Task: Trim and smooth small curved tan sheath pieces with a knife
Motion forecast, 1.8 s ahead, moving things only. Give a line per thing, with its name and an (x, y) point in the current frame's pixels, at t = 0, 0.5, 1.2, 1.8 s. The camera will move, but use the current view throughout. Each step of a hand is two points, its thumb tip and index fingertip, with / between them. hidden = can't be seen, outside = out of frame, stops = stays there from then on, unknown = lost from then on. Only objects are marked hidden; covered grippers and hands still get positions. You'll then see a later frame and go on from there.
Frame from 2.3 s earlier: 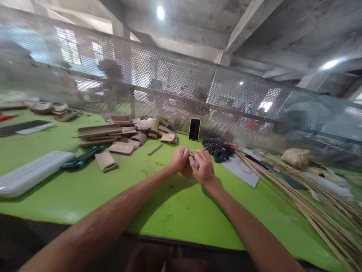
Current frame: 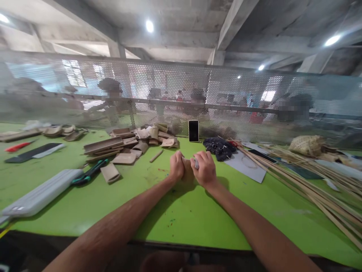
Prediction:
left hand: (179, 152)/(182, 160) (183, 151)/(184, 160) (186, 150)/(185, 159) (187, 149)/(186, 158)

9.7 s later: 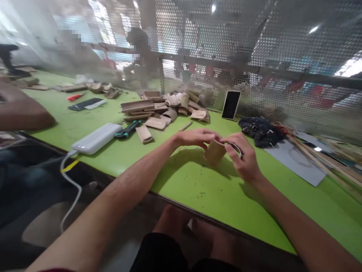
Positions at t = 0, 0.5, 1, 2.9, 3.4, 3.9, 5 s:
curved tan sheath piece: (214, 153) (221, 145) (225, 143) hidden (225, 141) hidden (225, 143)
small gray knife: (234, 147) (248, 144) (238, 143) (238, 143) (240, 141) (234, 145) (240, 141)
left hand: (219, 141)/(223, 145) (222, 157)/(235, 140) (235, 152)/(232, 150) unknown
right hand: (226, 145)/(221, 145) (235, 140)/(236, 130) (234, 139)/(228, 132) (234, 141)/(230, 140) (232, 141)/(225, 135) (234, 140)/(227, 134) (240, 138)/(233, 142)

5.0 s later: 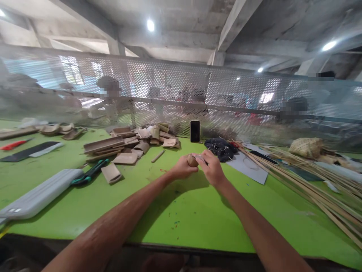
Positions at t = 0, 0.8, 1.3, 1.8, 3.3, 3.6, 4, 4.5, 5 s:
right hand: (199, 156)/(196, 161) (198, 155)/(192, 152) (198, 154)/(193, 150) (200, 155)/(195, 153) (199, 155)/(192, 154) (198, 155)/(192, 153) (199, 154)/(193, 152) (200, 154)/(194, 153) (198, 156)/(191, 152)

